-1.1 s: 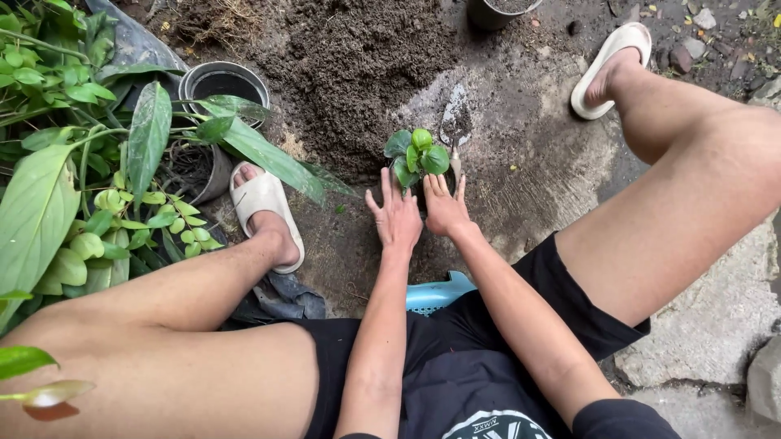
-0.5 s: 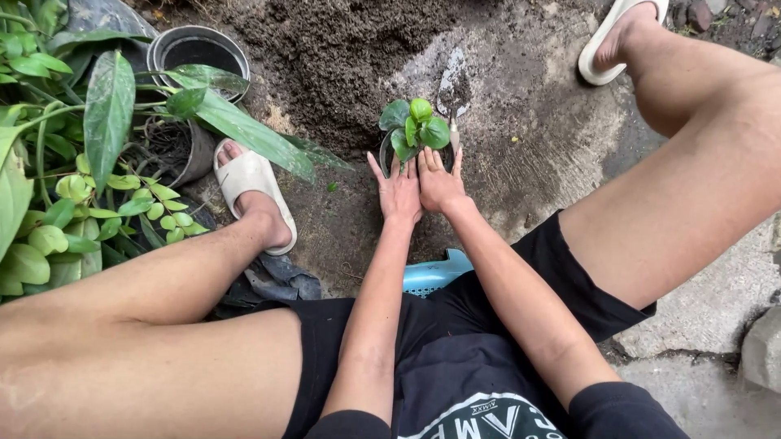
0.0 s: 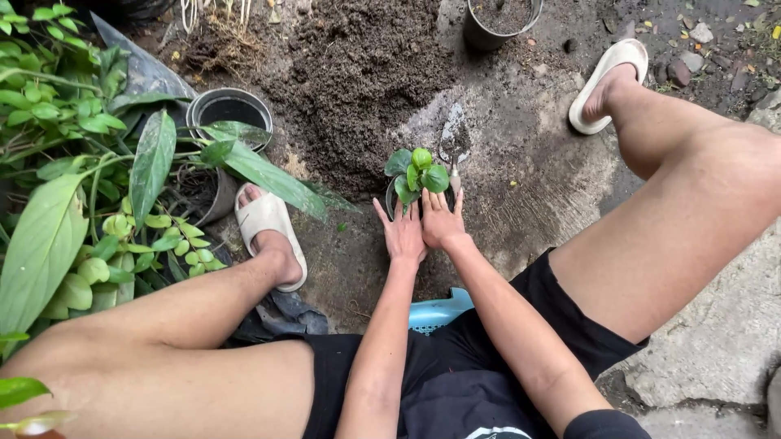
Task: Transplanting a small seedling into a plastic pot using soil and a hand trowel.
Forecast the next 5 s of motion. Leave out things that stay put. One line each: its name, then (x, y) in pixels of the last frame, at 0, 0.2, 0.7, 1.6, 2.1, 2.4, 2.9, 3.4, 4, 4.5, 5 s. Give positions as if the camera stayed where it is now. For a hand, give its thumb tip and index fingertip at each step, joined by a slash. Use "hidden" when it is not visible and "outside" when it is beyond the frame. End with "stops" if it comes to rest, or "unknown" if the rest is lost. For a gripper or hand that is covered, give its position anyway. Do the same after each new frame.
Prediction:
left hand: (417, 234)/(417, 196) (417, 233)/(417, 194) (424, 241)/(418, 196) (420, 231)/(412, 195) (417, 233)/(415, 198) (416, 233)/(414, 198) (413, 228)/(409, 203) (415, 225)/(407, 201) (411, 218)/(411, 199) (413, 227)/(414, 201) (413, 225)/(412, 197)

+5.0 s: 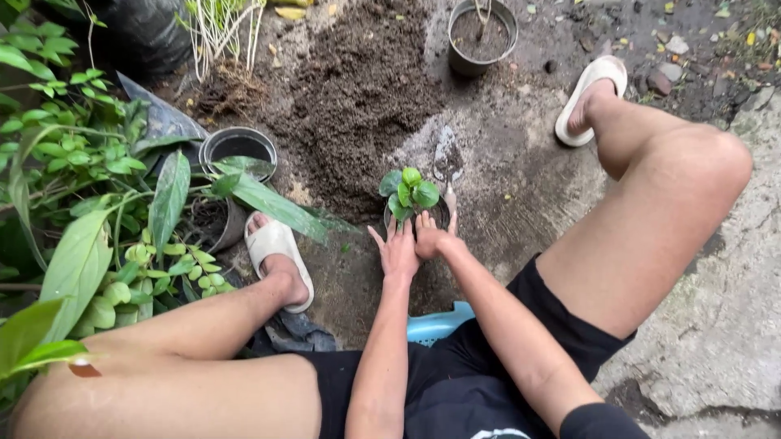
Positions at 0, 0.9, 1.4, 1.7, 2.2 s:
left hand: (410, 243)/(408, 216) (412, 233)/(407, 216) (375, 223)/(381, 216) (378, 226)/(379, 222) (372, 228)/(373, 229)
right hand: (422, 241)/(419, 215) (436, 229)/(423, 214) (435, 233)/(421, 207) (433, 245)/(419, 223) (416, 255)/(397, 226)

